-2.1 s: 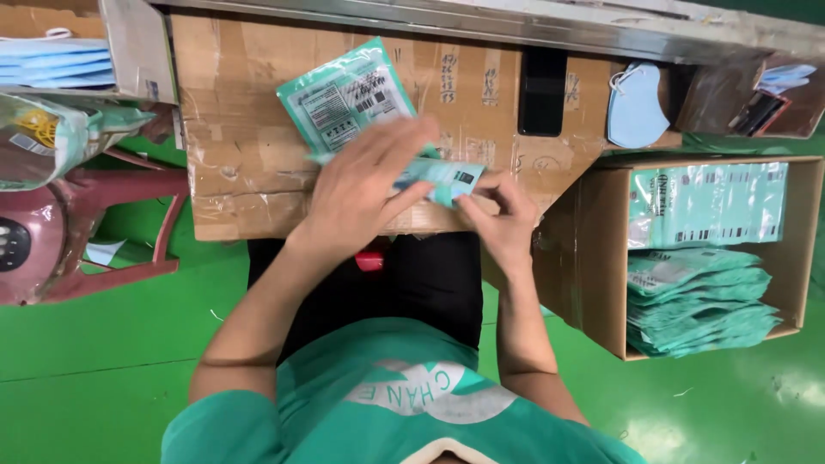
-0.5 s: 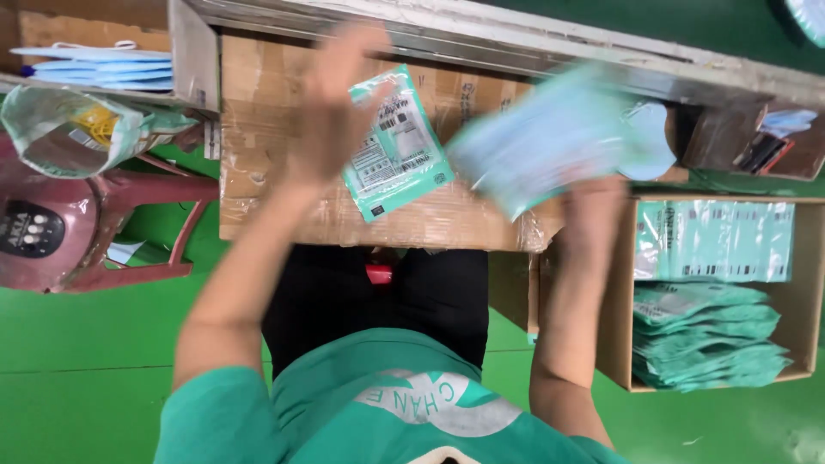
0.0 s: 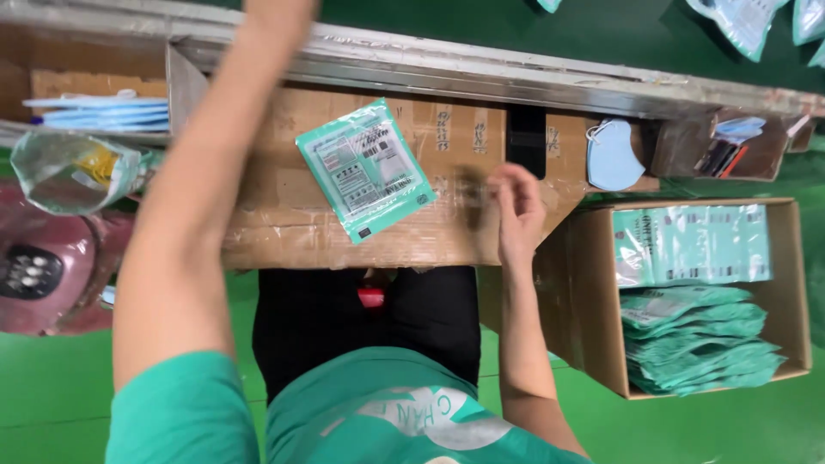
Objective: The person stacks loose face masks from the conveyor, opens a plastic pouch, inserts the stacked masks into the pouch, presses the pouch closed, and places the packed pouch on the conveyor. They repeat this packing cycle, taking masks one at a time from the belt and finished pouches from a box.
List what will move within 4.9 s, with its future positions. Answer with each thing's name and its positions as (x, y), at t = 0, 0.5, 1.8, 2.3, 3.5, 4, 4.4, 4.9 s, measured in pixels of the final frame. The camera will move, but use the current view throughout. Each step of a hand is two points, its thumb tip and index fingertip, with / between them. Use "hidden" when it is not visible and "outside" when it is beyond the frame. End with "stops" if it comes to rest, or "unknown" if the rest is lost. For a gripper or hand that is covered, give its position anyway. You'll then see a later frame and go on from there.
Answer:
teal plastic mask pouch: (365, 169) (365, 169) (363, 158) (403, 162) (412, 204) (505, 211) (508, 231) (540, 251)
stack of blue face masks: hidden (476, 218) (413, 227) (418, 233) (401, 220) (435, 239) hidden hidden
right hand: (502, 183)/(505, 167) (474, 237)/(505, 200) (432, 223)/(439, 204) (428, 227)/(440, 217) (440, 237)/(446, 228) (479, 229)/(481, 221) (468, 230)/(470, 228) (441, 238)/(443, 233)

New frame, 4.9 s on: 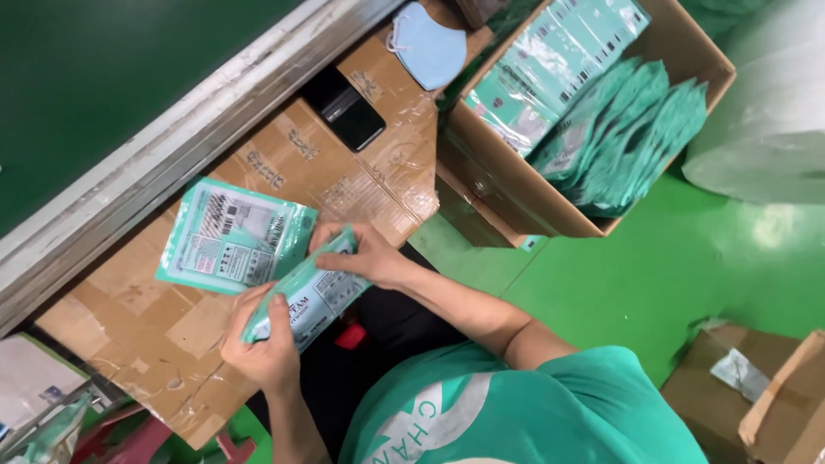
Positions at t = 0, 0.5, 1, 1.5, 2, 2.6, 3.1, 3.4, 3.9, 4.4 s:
teal plastic mask pouch: (309, 291) (177, 396) hidden outside hidden hidden outside stops
teal plastic mask pouch: (236, 237) (236, 237) (236, 237) (236, 237) (243, 235) (239, 244) (218, 255) (193, 274) stops
stack of blue face masks: hidden hidden hidden hidden hidden hidden hidden hidden outside (336, 227)
left hand: (274, 296)/(271, 289) (291, 300)/(283, 297) (308, 300)/(300, 299) (242, 304)/(238, 291) (285, 285)/(274, 269) (277, 305)/(242, 292) (220, 296)/(144, 303) (71, 319)/outside outside (317, 259)/(297, 224)
right hand: (321, 258)/(321, 251) (324, 283)/(320, 274) (323, 295)/(318, 284) (506, 8)/outside (327, 189)/(319, 186) (324, 209)/(315, 203) (317, 218)/(302, 195) (318, 211)/(305, 189) (318, 200)/(304, 180) (340, 217)/(329, 179)

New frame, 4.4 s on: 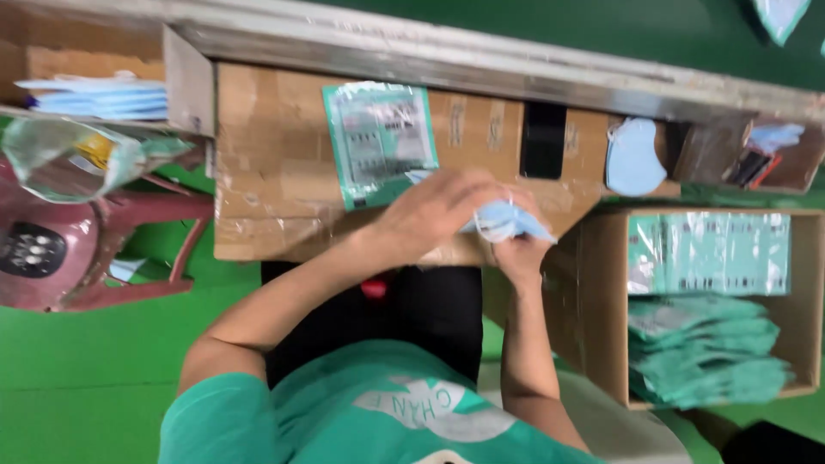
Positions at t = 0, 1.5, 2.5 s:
teal plastic mask pouch: (382, 142) (376, 146) (414, 147)
stack of blue face masks: (496, 215) (418, 218) (436, 198)
left hand: (468, 224)/(496, 189) (398, 199)/(401, 189) (408, 200)/(406, 189)
right hand: (489, 211)/(517, 180) (435, 209)/(443, 188) (450, 212)/(457, 196)

